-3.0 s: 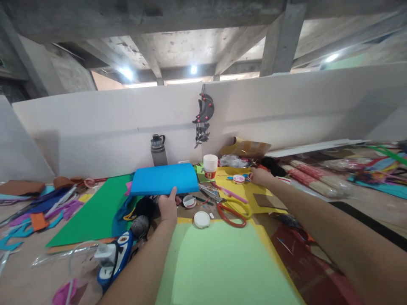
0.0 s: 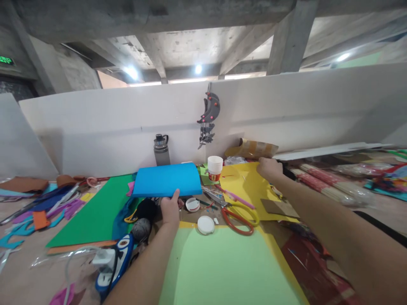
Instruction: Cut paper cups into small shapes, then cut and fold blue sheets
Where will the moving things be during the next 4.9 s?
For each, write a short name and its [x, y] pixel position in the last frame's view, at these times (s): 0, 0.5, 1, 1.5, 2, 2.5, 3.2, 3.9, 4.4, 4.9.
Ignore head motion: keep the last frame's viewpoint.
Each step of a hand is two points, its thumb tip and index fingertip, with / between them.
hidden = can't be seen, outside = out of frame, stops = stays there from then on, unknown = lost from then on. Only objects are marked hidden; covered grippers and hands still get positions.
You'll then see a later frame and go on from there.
blue paper sheet: [167, 180] [166, 180] [168, 181] [180, 213] stops
yellow paper sheet: [249, 186] [255, 153] [277, 134] [269, 195] [205, 217] [204, 204] [217, 221] [180, 180] [184, 185] [187, 186]
small light green paper sheet: [221, 267] [221, 267] [221, 267] [221, 267] [221, 267] [221, 267] [221, 267] [221, 267] [243, 260] [266, 253]
left hand: [179, 189]/[180, 202] [179, 188]/[182, 201] [178, 186]/[184, 202] [171, 177]/[190, 178] [175, 180]/[185, 180] [177, 180]/[175, 171] [183, 185]/[185, 175] [157, 174]/[157, 165] [162, 176]/[162, 167] [161, 177]/[163, 166]
right hand: [260, 166]/[259, 165] [286, 129]/[286, 125] [307, 91]/[309, 87] [259, 123]/[253, 121] [210, 146]/[207, 145] [217, 175]/[213, 172] [233, 187]/[230, 173] outside/[199, 259] unknown

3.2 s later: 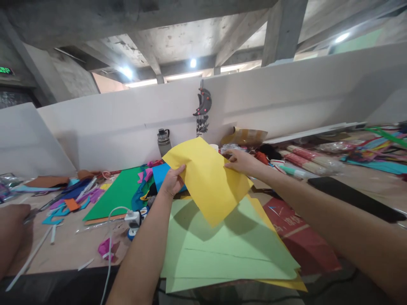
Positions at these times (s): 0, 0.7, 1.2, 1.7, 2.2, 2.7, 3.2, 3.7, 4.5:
yellow paper sheet: [209, 178] [183, 162] [185, 165] [188, 165] [187, 163] [186, 163] [186, 164] [192, 159] [174, 148]
small light green paper sheet: [223, 232] [223, 232] [237, 224] [254, 215] [272, 206] [285, 213] [284, 212] [220, 139] [206, 165]
left hand: [185, 165]/[186, 158] [164, 159]/[163, 152] [168, 161]/[167, 154] [167, 161]/[167, 153] [173, 159]/[171, 151] [170, 159]/[168, 151] [171, 159]/[169, 152] [182, 158]/[185, 151] [185, 162]/[187, 155]
right hand: [225, 164]/[222, 155] [210, 260]/[200, 213] unknown

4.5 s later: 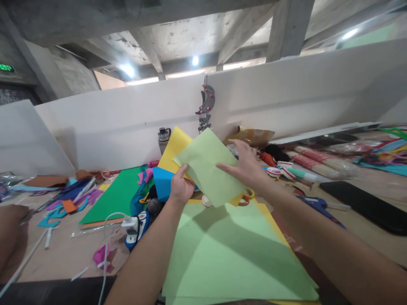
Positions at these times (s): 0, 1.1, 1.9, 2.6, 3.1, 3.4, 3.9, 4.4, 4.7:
yellow paper sheet: [176, 148] [215, 170] [238, 248] stops
small light green paper sheet: [210, 167] [219, 178] [236, 249] stops
left hand: [187, 164]/[190, 156] [184, 162]/[191, 159] [191, 165]/[198, 170] [207, 173]/[203, 188] [195, 168]/[197, 181] [192, 168]/[195, 181] [218, 179]/[216, 193] [255, 231]/[249, 204] [259, 242]/[251, 218]
right hand: [218, 164]/[226, 141] [230, 164]/[225, 159] [220, 222]/[208, 202] [218, 162]/[216, 163] [211, 188]/[208, 188] [220, 174]/[218, 174] [273, 134]/[262, 140] [251, 146]/[247, 151] [221, 170]/[223, 174]

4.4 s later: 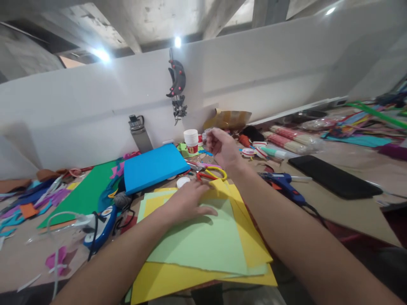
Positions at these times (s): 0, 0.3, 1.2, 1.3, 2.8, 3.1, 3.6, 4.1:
blue paper sheet: [155, 167] [155, 167] [155, 167] [155, 167] [133, 112] [130, 115] [122, 136] [118, 139]
left hand: [218, 215]/[216, 189] [222, 226]/[218, 202] [180, 170]/[177, 184] [178, 169]/[175, 182] [173, 158]/[175, 163] [163, 153]/[167, 155] [160, 156]/[159, 155] [160, 160]/[154, 155]
right hand: [213, 127]/[210, 134] [186, 156]/[189, 161] [182, 191]/[180, 185] [179, 182]/[180, 180] [188, 134]/[187, 135] [183, 145]/[186, 146] [182, 153]/[183, 155] [205, 177]/[202, 171]

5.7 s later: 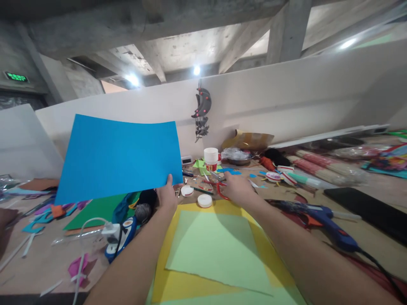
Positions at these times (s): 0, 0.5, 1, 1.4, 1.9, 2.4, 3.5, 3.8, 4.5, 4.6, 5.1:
blue paper sheet: hidden [130, 159] [134, 157] [135, 157] [141, 157] [138, 155] [138, 167] [136, 167] [135, 168] [136, 167] [139, 165]
red and yellow scissors: [221, 189] [221, 189] [221, 189] [221, 189] [228, 193] [222, 179] [211, 199] stops
right hand: [224, 187]/[224, 178] [215, 190]/[208, 185] [211, 173]/[210, 177] [248, 267]/[213, 275] [229, 193]/[232, 192] [222, 190]/[226, 179] [193, 192]/[199, 195] [194, 189]/[198, 197] [193, 190]/[196, 197] [193, 190]/[194, 196] [195, 188]/[195, 194]

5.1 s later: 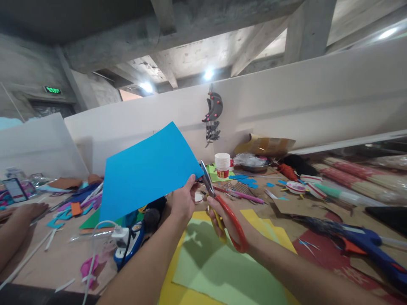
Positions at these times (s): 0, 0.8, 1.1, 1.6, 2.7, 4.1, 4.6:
blue paper sheet: [150, 169] [152, 170] [150, 170] [152, 171] [152, 171] [160, 171] [155, 170]

